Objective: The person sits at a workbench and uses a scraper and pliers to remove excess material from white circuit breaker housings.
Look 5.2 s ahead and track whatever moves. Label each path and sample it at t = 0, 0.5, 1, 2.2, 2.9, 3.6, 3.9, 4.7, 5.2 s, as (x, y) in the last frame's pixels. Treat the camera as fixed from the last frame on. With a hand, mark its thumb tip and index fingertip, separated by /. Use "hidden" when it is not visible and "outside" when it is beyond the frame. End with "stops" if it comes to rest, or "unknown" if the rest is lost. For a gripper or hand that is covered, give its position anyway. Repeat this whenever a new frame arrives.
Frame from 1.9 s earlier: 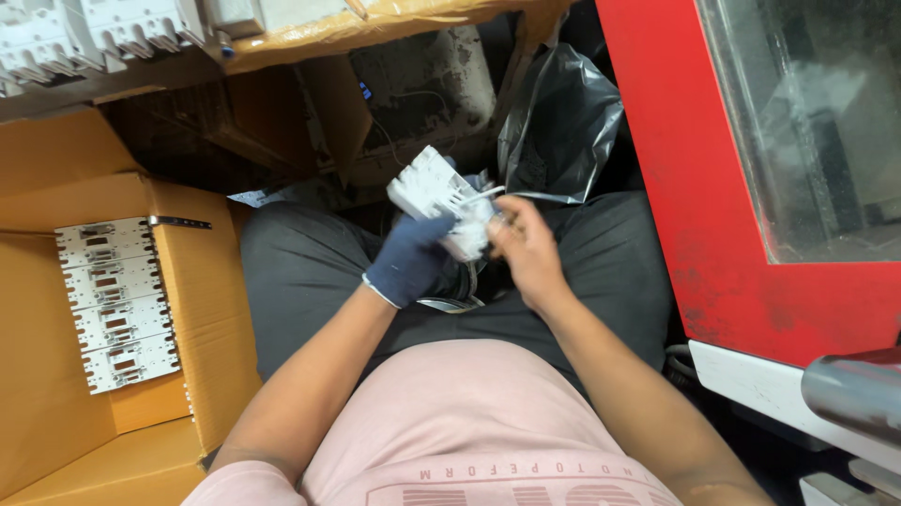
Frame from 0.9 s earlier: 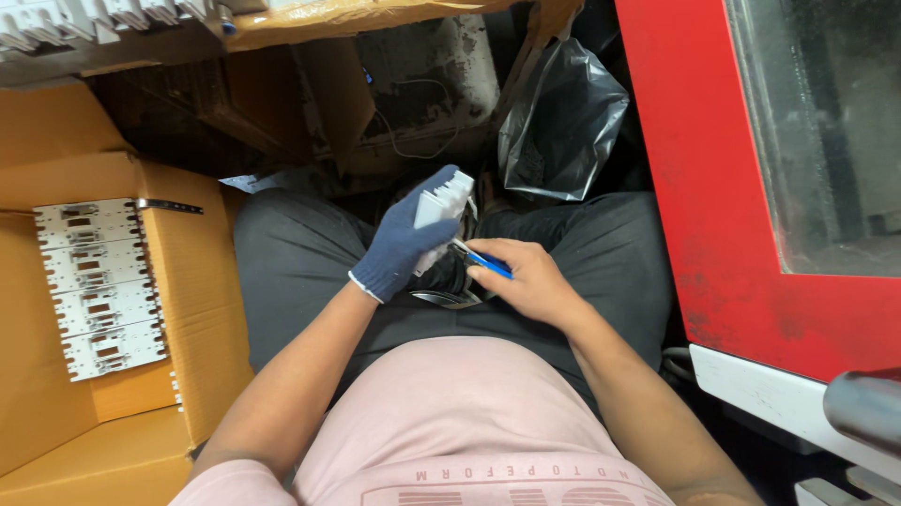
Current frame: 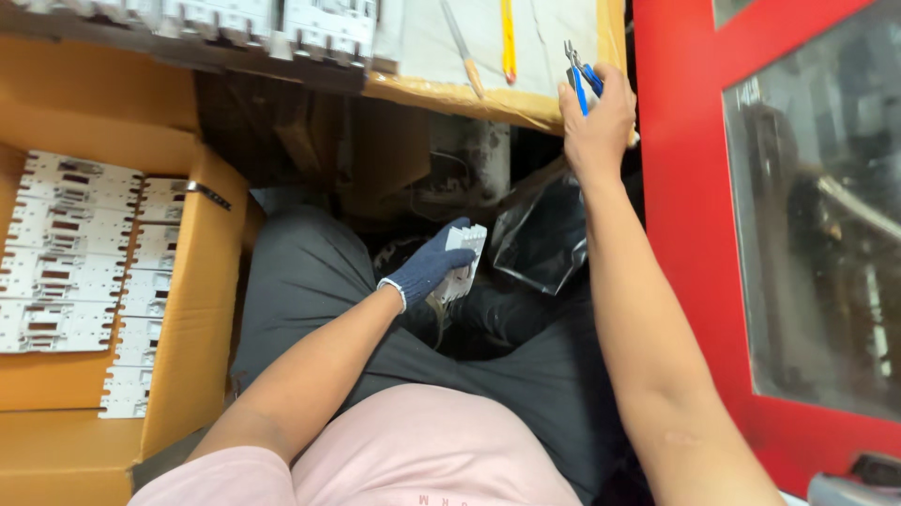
white circuit breaker housing: (460, 261) (461, 268) (474, 57) (502, 46) (588, 229) (517, 20) (508, 36) (501, 29) (498, 66)
blue-handled cutting pliers: (581, 79) (582, 59) stops
metal file with wooden handle: (462, 46) (463, 41) (535, 159) (494, 99) (620, 177) (603, 147) (510, 121) (489, 74) (518, 221)
left hand: (471, 256)/(468, 222) (469, 262)/(476, 243) (485, 72)/(484, 39) (506, 50)/(513, 27) (575, 253)/(578, 184) (529, 34)/outside (512, 40)/(520, 2) (512, 38)/(514, 1) (503, 79)/(502, 39)
right hand: (564, 92)/(592, 74) (478, 67)/(481, 51) (536, 182)/(523, 179) (497, 105)/(489, 121) (619, 192)/(604, 193) (611, 159)/(592, 167) (524, 134)/(513, 148) (497, 78)/(489, 92) (531, 237)/(520, 243)

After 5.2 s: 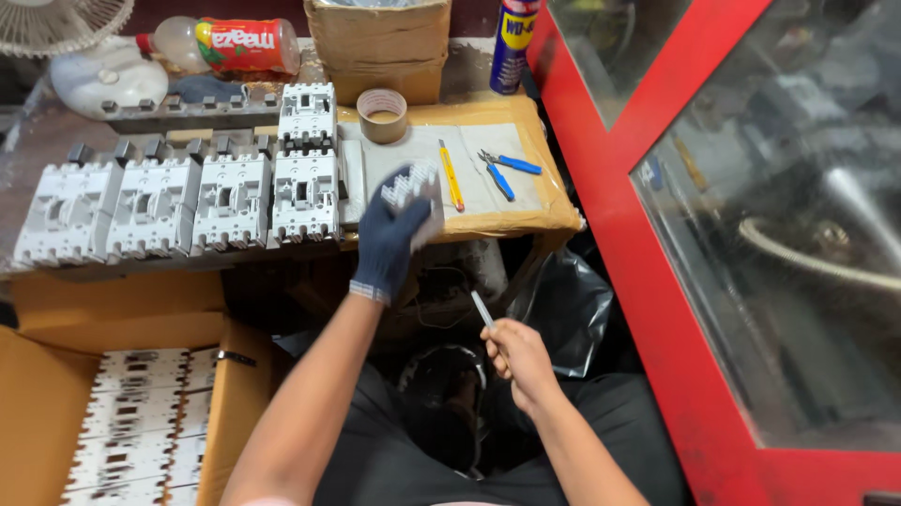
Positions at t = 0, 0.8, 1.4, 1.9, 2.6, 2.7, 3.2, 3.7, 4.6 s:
white circuit breaker housing: (417, 202) (435, 356) (422, 366) (459, 390) (437, 351) (435, 353) (454, 359) (452, 363) (442, 359)
metal file with wooden handle: (484, 313) (418, 201) stops
yellow utility knife: (450, 176) (450, 176) (484, 198) (498, 347) (495, 383) (493, 389) (472, 391) (469, 392) (466, 417)
left hand: (422, 212)/(416, 182) (443, 370)/(440, 370) (429, 353)/(429, 347) (442, 340)/(469, 353) (411, 334)/(443, 308) (407, 334)/(439, 303) (433, 354)/(455, 307) (434, 361)/(451, 309) (404, 320)/(437, 306)
right hand: (492, 327)/(484, 334) (454, 205)/(452, 197) (483, 221)/(482, 211) (484, 359)/(486, 356) (487, 398)/(485, 383) (494, 400)/(484, 387) (476, 406)/(491, 416) (471, 408)/(489, 417) (465, 423)/(466, 420)

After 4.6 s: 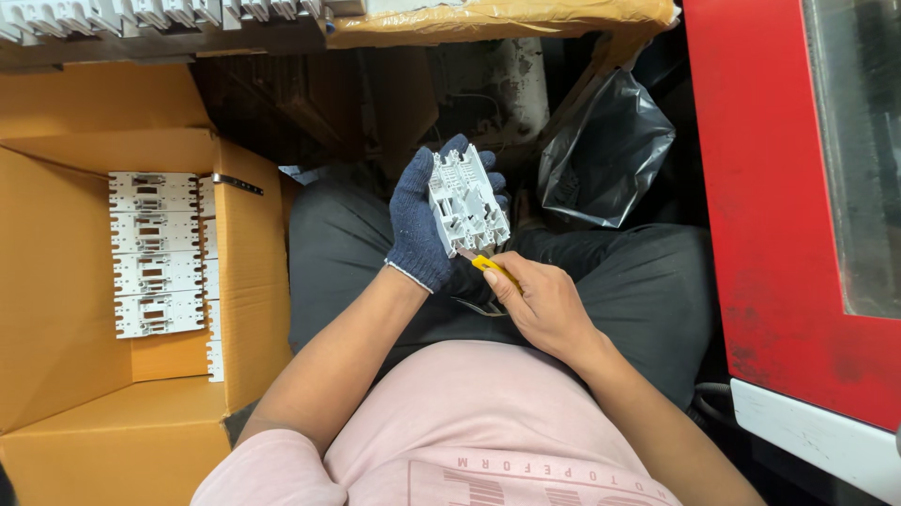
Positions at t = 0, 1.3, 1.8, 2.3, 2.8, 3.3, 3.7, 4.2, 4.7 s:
white circuit breaker housing: (467, 202) (467, 183) (462, 181) (453, 187) (455, 192) (448, 190) (477, 203) (512, 266) (475, 204)
yellow utility knife: (490, 267) (489, 272) (483, 269) (515, 247) (517, 240) (527, 253) (538, 242) (590, 216) (515, 259)
left hand: (422, 153)/(465, 138) (409, 145)/(462, 124) (402, 146)/(459, 123) (402, 152)/(446, 136) (415, 158)/(446, 140) (402, 159)/(445, 138) (415, 166)/(485, 136) (495, 229)/(534, 235) (431, 179)/(492, 139)
right hand: (488, 273)/(490, 270) (482, 279)/(484, 269) (478, 284)/(481, 270) (510, 260)/(515, 238) (514, 252)/(517, 224) (513, 255)/(511, 239) (502, 257)/(509, 229) (552, 235)/(560, 203) (512, 270)/(513, 267)

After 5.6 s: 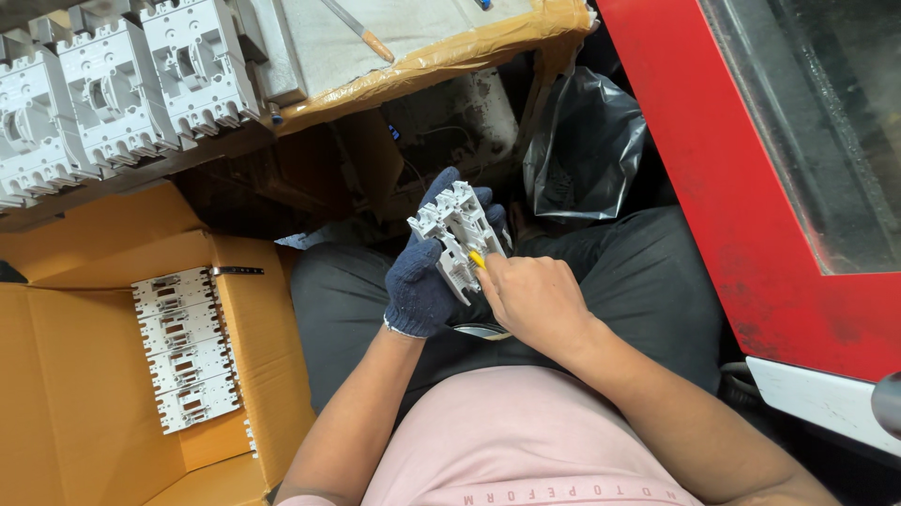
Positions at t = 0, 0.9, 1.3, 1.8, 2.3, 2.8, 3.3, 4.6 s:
yellow utility knife: (477, 260) (496, 291) (484, 292) (501, 297) (502, 275) (527, 269) (536, 269) (501, 283)
left hand: (430, 247)/(454, 180) (397, 202)/(440, 168) (401, 204)/(437, 167) (397, 204)/(432, 166) (397, 206)/(431, 167) (404, 215)/(430, 164) (406, 225)/(439, 163) (414, 202)/(444, 167)
right hand: (477, 273)/(501, 283) (497, 298)/(494, 290) (481, 307)/(481, 301) (499, 306)/(490, 289) (507, 287)/(494, 261) (503, 279)/(494, 262) (502, 280)/(499, 260) (502, 288)/(489, 276)

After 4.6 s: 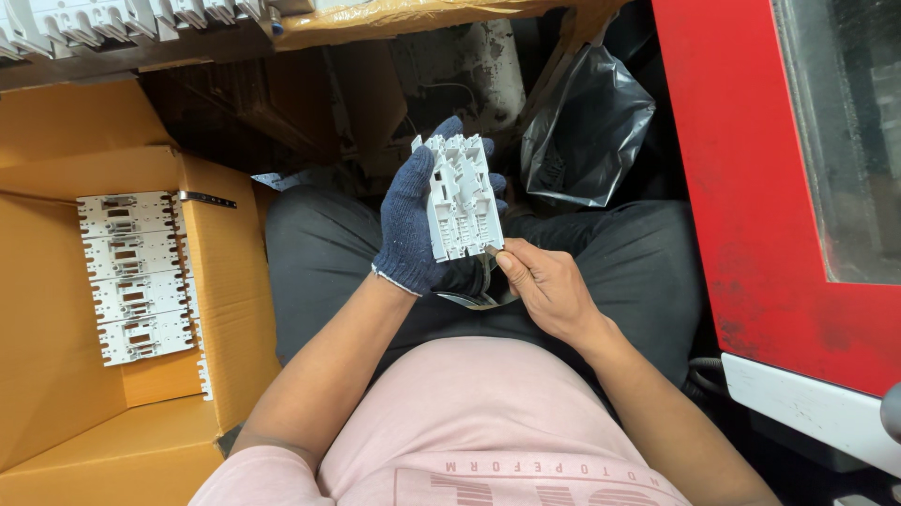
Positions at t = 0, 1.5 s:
white circuit breaker housing: (459, 197) (307, 45)
yellow utility knife: (498, 253) (537, 228)
left hand: (421, 152)/(457, 121) (291, 23)/outside
right hand: (499, 257)/(486, 244) (530, 235)/(519, 237)

